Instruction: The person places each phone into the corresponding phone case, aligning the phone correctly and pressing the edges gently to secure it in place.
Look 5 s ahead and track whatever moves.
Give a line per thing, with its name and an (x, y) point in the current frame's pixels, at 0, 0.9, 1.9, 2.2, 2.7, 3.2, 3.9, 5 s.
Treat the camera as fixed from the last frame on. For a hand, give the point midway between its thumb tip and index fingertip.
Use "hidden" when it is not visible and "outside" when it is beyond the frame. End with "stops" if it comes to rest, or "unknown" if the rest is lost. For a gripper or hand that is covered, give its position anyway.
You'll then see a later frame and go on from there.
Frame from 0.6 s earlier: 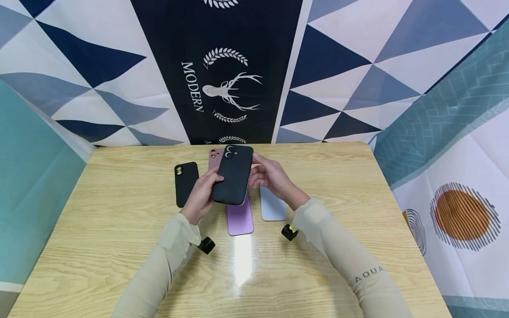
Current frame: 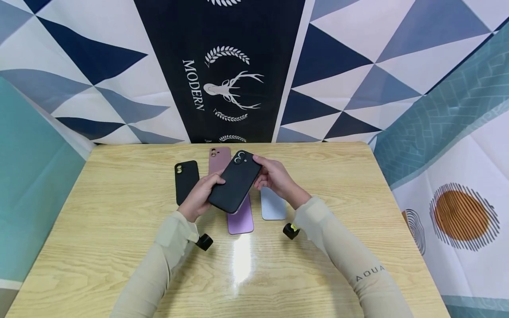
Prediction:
phone in black case: (235, 181) (240, 165) stops
right hand: (261, 165) (273, 157) (276, 166) (275, 166) (276, 165) (269, 168) (271, 167) (251, 178)

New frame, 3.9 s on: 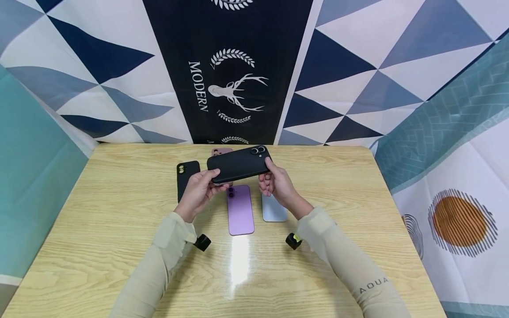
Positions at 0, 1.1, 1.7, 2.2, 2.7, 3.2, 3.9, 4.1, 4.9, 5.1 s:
phone in black case: (239, 164) (243, 163) (243, 163) (245, 163) (246, 161) (249, 161) (248, 159) (248, 158) (246, 165) (246, 164)
left hand: (229, 171) (231, 170) (231, 169) (233, 169) (235, 170) (236, 178) (237, 178) (238, 178) stops
right hand: (273, 169) (254, 179) (253, 178) (246, 180) (246, 179) (249, 179) (250, 169) (251, 168) (253, 175) (260, 168)

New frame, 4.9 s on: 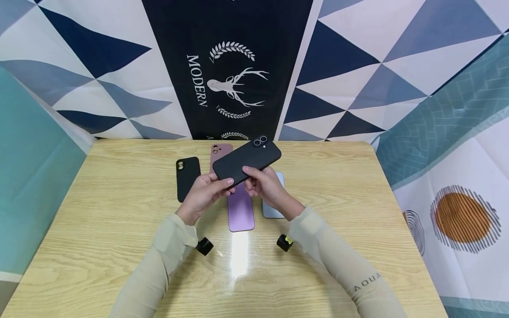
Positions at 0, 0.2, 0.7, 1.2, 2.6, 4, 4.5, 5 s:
phone in black case: (247, 162) (246, 161) (250, 169) (253, 180) (253, 161) stops
left hand: (240, 180) (240, 179) (246, 191) (243, 185) (249, 172) (249, 164) stops
right hand: (253, 172) (260, 165) (274, 163) (277, 168) (275, 162) (272, 157) stops

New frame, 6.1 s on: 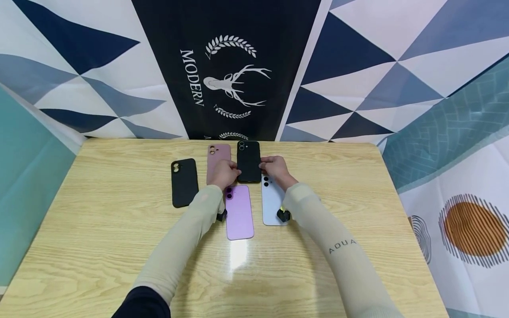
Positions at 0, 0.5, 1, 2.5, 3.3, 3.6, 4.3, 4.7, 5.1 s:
left hand: (248, 169) (250, 167) (251, 167) (192, 179) (185, 180) (184, 178) (185, 181) stops
right hand: (269, 162) (267, 163) (268, 164) (300, 177) (297, 183) (295, 183) (289, 184) stops

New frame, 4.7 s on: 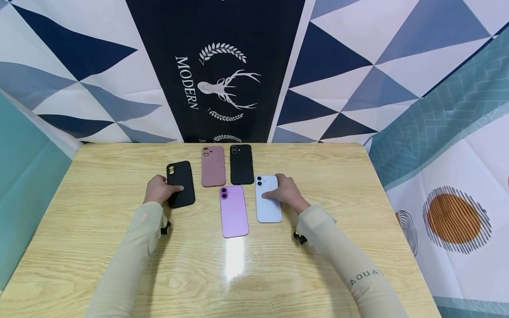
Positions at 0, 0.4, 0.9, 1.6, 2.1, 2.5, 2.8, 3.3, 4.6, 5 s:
black phone case: (181, 184) (181, 183) (180, 182) (180, 183) (181, 185) (183, 182) (186, 181) (194, 177) (211, 176) (216, 175)
light blue phone: (268, 199) (269, 198) (268, 198) (269, 195) (268, 195) (270, 191) (270, 189) (269, 187) (266, 185) (264, 184)
left hand: (181, 182) (183, 184) (181, 182) (179, 180) (178, 182) (179, 180) (181, 178) (190, 175) (208, 173) (214, 172)
right hand: (279, 185) (278, 186) (280, 185) (285, 176) (285, 175) (287, 171) (288, 169) (287, 167) (283, 163) (282, 163)

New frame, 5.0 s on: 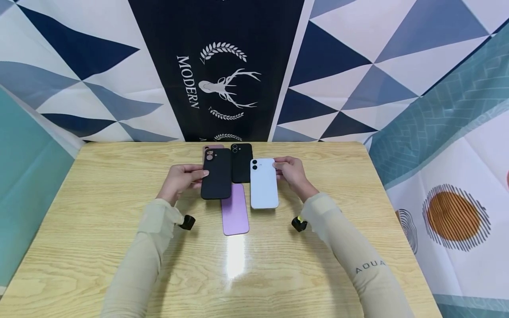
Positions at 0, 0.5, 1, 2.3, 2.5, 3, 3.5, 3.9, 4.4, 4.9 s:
black phone case: (216, 173) (223, 173) (229, 174) (245, 176) (246, 177) (248, 179) (250, 179) stops
light blue phone: (264, 183) (263, 183) (260, 182) (264, 182) (265, 182) (266, 182) (267, 182) (267, 183) (268, 183) (257, 208)
left hand: (215, 171) (221, 171) (227, 171) (243, 173) (244, 174) (246, 175) (249, 175) stops

